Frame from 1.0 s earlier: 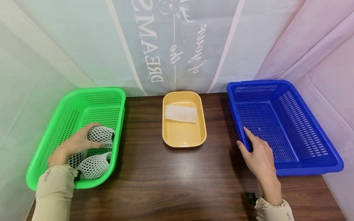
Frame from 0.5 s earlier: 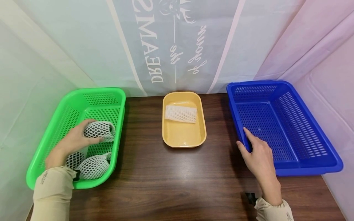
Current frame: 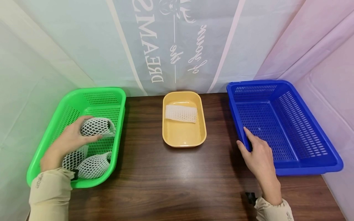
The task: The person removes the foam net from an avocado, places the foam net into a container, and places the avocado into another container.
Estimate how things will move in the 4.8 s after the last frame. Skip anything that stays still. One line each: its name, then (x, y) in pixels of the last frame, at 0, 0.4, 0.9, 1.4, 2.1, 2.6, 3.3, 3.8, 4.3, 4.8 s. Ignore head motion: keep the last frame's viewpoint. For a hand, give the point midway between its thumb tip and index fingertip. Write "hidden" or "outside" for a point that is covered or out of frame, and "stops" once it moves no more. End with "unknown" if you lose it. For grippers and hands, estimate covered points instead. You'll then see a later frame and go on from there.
dark green avocado: (96, 127) (96, 128) (98, 129) (105, 130) (127, 134) (137, 142) (152, 151) (168, 158) (177, 160) (181, 161)
white foam net: (97, 127) (98, 128) (100, 129) (107, 129) (129, 134) (139, 142) (155, 151) (170, 158) (178, 160) (181, 161)
left hand: (97, 127) (98, 127) (101, 128) (110, 129) (129, 134) (140, 141) (155, 152) (171, 158) (179, 161) (184, 162)
right hand: (246, 135) (246, 135) (246, 135) (246, 136) (244, 136) (243, 137) (225, 144) (206, 155) (197, 164) (197, 167)

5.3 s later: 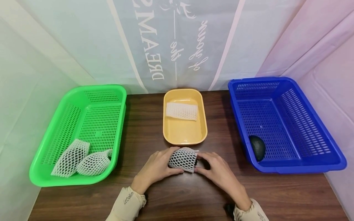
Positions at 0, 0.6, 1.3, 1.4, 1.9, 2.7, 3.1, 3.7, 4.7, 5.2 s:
dark green avocado: (184, 160) (186, 161) (191, 161) (191, 161) (195, 161) (201, 158) (202, 153) (222, 142) (265, 135) (276, 137)
white foam net: (183, 160) (182, 160) (181, 160) (182, 160) (181, 160) (177, 154) (174, 151) (175, 140) (178, 131) (180, 127)
left hand: (185, 161) (182, 162) (182, 162) (182, 162) (181, 163) (176, 159) (173, 155) (173, 142) (173, 130) (174, 127)
right hand: (198, 163) (195, 164) (195, 163) (195, 163) (196, 162) (201, 158) (207, 155) (229, 145) (274, 136) (285, 138)

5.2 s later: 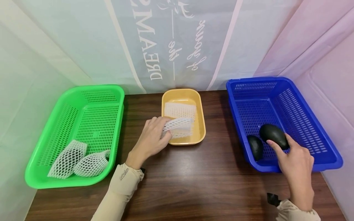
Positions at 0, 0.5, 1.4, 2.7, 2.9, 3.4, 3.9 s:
dark green avocado: (274, 136) (274, 138) (272, 142) (273, 147) stops
white foam net: (178, 127) (183, 124) (185, 120) (182, 125) stops
left hand: (172, 127) (178, 122) (182, 115) (175, 118) (172, 119) (165, 121) (157, 123)
right hand: (282, 137) (282, 138) (282, 140) (282, 141) (281, 140) (280, 139) (269, 136)

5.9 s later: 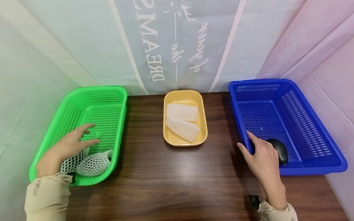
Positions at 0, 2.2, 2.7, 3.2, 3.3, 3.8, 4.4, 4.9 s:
dark green avocado: (70, 163) hidden (74, 158) (73, 156) (75, 153) (83, 136) (101, 130) (116, 132)
white foam net: (72, 162) hidden (78, 155) (78, 152) (79, 148) (88, 133) (107, 127) (123, 129)

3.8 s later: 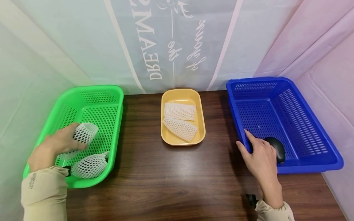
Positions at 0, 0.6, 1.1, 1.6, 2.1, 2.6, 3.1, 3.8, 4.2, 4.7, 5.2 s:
dark green avocado: (79, 137) (97, 130) (113, 132) (127, 138) (143, 147) (158, 156) (173, 164) (175, 162) stops
white foam net: (82, 134) (101, 128) (117, 131) (132, 137) (148, 146) (162, 156) (176, 164) (178, 162) (175, 161) stops
left hand: (83, 137) (103, 131) (118, 133) (132, 140) (148, 150) (162, 160) (177, 167) (180, 164) (172, 163) stops

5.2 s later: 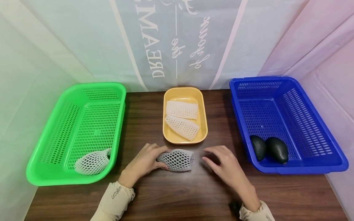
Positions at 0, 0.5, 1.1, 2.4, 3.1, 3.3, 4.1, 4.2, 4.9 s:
dark green avocado: (176, 160) (179, 160) (182, 160) (195, 160) (202, 152) (208, 148) (264, 135) (272, 135) (303, 141)
white foam net: (176, 160) (177, 160) (177, 160) (176, 158) (172, 155) (170, 154) (165, 138) (165, 137) (174, 126)
left hand: (172, 162) (172, 162) (173, 161) (170, 158) (163, 152) (160, 148) (153, 133) (154, 131) (159, 123)
right hand: (207, 156) (195, 162) (192, 162) (194, 162) (207, 154) (212, 151) (270, 137) (277, 137) (313, 143)

